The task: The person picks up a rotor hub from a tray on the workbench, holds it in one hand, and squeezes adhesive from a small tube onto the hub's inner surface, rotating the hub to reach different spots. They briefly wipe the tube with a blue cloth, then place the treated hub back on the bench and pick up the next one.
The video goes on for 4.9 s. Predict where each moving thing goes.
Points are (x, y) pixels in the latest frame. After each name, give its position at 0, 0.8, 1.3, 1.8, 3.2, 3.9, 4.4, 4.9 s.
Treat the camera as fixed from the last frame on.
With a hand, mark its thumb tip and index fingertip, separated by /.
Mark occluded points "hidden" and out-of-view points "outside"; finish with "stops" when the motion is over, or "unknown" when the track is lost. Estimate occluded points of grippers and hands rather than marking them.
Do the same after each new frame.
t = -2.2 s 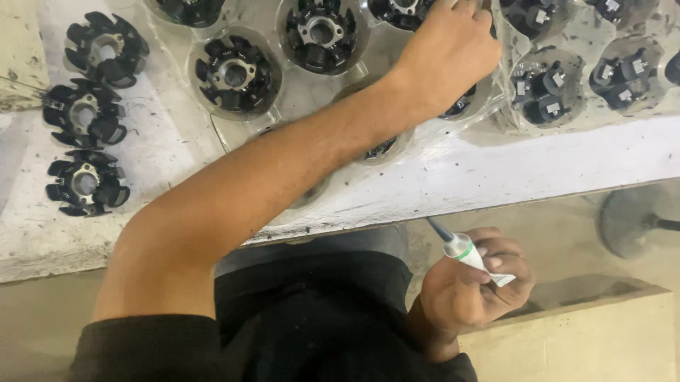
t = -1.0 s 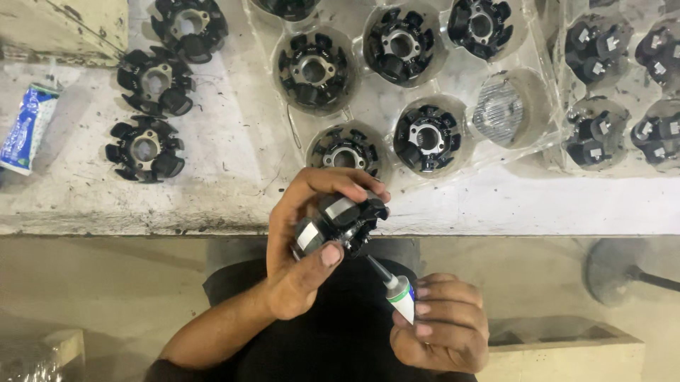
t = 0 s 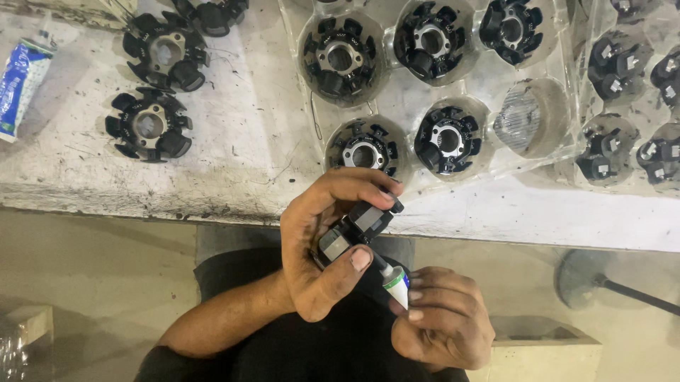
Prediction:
small white adhesive tube with green band: (397, 285) (415, 276) (398, 281) (398, 285) (468, 304) (471, 313) (526, 257) (425, 286)
black rotor hub with metal center: (356, 228) (332, 215) (339, 221) (339, 224) (527, 121) stops
black rotor hub with metal center: (511, 29) (511, 29) (511, 29) (511, 29) hidden (522, 39) (460, 261) (381, 215)
left hand: (362, 253)/(374, 203) (282, 198)/(332, 161) (297, 197)/(346, 174) (299, 198)/(347, 177) (529, 59)/(534, 54) (542, 68)/(544, 26) (484, 318)/(465, 250) (347, 201)/(401, 163)
right hand: (404, 298)/(420, 308) (412, 285)/(444, 296) (396, 281)/(420, 302) (395, 289)/(428, 305) (468, 315)/(498, 330) (472, 328)/(500, 339) (552, 274)/(548, 258) (432, 306)/(450, 285)

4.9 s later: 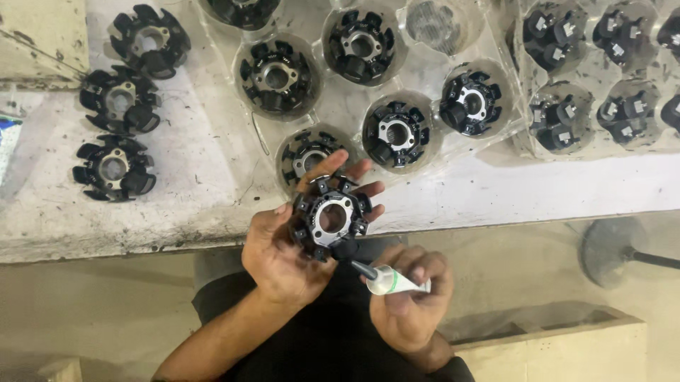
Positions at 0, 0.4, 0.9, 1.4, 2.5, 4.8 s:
small white adhesive tube with green band: (393, 281) (375, 296) (362, 291) (359, 290) (386, 302) (432, 277)
black rotor hub with metal center: (331, 218) (293, 251) (288, 256) (288, 241) (301, 241) (437, 23)
left hand: (282, 208)/(342, 163) (259, 262)/(318, 221) (282, 265)/(325, 224) (272, 246)/(318, 217) (258, 218)/(308, 191) unknown
right hand: (400, 300)/(419, 277) (377, 295)/(401, 311) (380, 299)/(384, 304) (372, 293)/(381, 303) (379, 308)/(402, 313) (447, 277)/(455, 281)

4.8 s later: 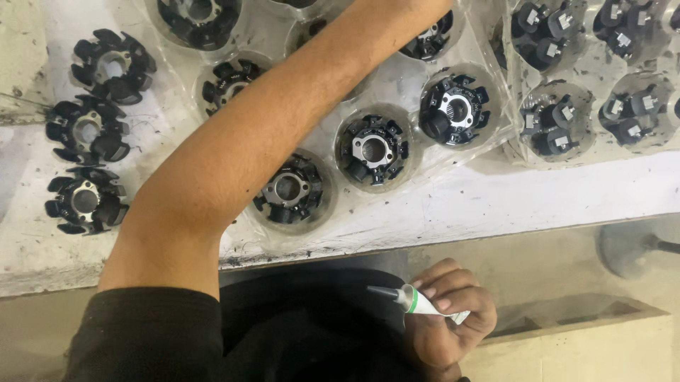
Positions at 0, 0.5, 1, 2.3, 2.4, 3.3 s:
small white adhesive tube with green band: (419, 301) (412, 278) (391, 276) (350, 330) (353, 331) (345, 336)
black rotor hub with metal center: hidden hidden (226, 59) (308, 298) (310, 296) (298, 274)
right hand: (433, 303)/(443, 305) (421, 282)/(437, 282) (391, 283)/(414, 288) (348, 344)/(364, 349) (350, 344)/(366, 347) (339, 346)/(364, 349)

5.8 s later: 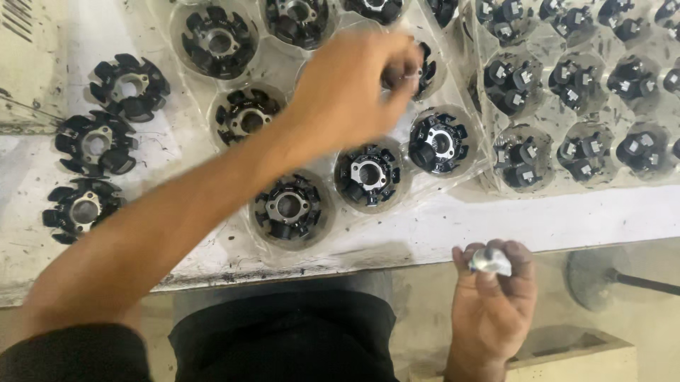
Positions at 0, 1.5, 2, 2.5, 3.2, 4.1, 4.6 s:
small white adhesive tube with green band: (490, 262) hidden hidden hidden (501, 187) (327, 277) (318, 303)
black rotor hub with metal center: (439, 142) (439, 142) (470, 187) (527, 190) (521, 193) stops
black rotor hub with metal center: (414, 70) (414, 70) (518, 108) (600, 167) (578, 172) stops
black rotor hub with metal center: (374, 6) (374, 6) (592, 22) (663, 147) hidden hidden hidden
clear plastic tray of rotor hubs: (329, 90) (317, 62) (459, 39) (598, 83) (577, 91) stops
black rotor hub with metal center: hidden hidden (307, 212) (307, 212) (297, 210) (213, 247) (197, 276)
left hand: (394, 126)/(396, 128) (345, 250)/(359, 245) (356, 123)/(369, 139) (472, 67)/(462, 85) (332, 239)/(300, 209) (187, 240)/(225, 193) (211, 283)/(236, 244)

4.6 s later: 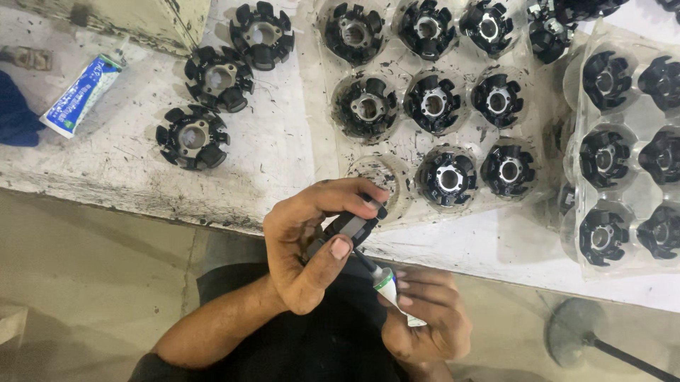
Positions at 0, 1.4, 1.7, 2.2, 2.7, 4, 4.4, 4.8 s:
small white adhesive tube with green band: (387, 285) (411, 289) (402, 288) (405, 290) (409, 270) (455, 263) (427, 288) (393, 290)
black rotor hub with metal center: (346, 228) (347, 222) (353, 227) (353, 225) (354, 212) (386, 187) stops
black rotor hub with metal center: (367, 106) (367, 106) (367, 106) (367, 106) (367, 106) (399, 165) (350, 187) (367, 222)
left hand: (342, 238)/(363, 210) (308, 201)/(349, 180) (318, 202)/(358, 187) (321, 202)/(360, 188) (311, 177)/(359, 174) (391, 201)/(384, 169) (323, 223)/(350, 135) (347, 238)/(375, 213)
right hand: (391, 283)/(410, 298) (400, 284)/(428, 301) (402, 285)/(423, 300) (405, 287)/(424, 301) (410, 275)/(430, 282) (455, 271)/(473, 271) (422, 292)/(449, 303) (398, 291)/(414, 305)

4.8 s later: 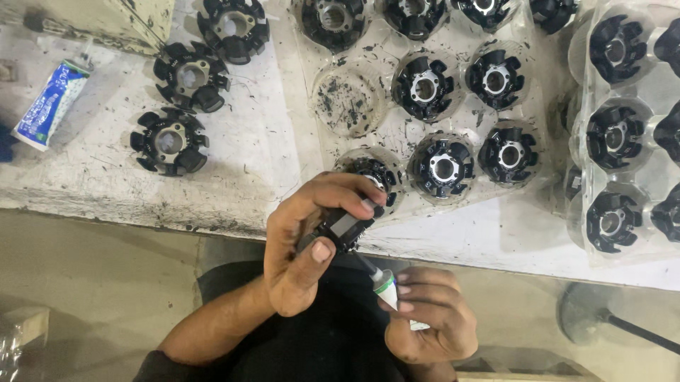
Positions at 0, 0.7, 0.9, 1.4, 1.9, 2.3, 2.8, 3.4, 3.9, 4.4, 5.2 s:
small white adhesive tube with green band: (387, 288) (389, 286) (388, 285) (402, 281) (402, 286) (400, 285) (400, 278) (422, 277) (510, 305) (486, 285) (401, 287)
black rotor hub with metal center: (345, 225) (353, 224) (351, 221) (339, 218) (355, 228) (353, 226) (351, 222) (353, 101) (346, 101) stops
black rotor hub with metal center: (443, 168) (443, 168) (443, 168) (443, 168) (443, 168) (443, 168) (443, 168) (443, 168) (448, 169) (438, 235) (366, 242)
left hand: (325, 243)/(358, 211) (340, 236)/(371, 211) (337, 232)/(367, 208) (298, 204)/(340, 173) (317, 206)/(360, 182) (317, 203)/(360, 183) (315, 193)/(362, 181) (349, 68)/(356, 61) (448, 207)/(430, 172) (434, 269)/(423, 219) (371, 262)/(390, 220)
right hand: (392, 288)/(408, 303) (404, 294)/(409, 298) (402, 294)/(409, 298) (401, 280)/(426, 294) (402, 284)/(421, 301) (406, 285)/(421, 299) (401, 278)/(423, 292) (418, 280)/(442, 295) (514, 313)/(540, 314) (484, 293)/(501, 315) (411, 290)/(431, 318)

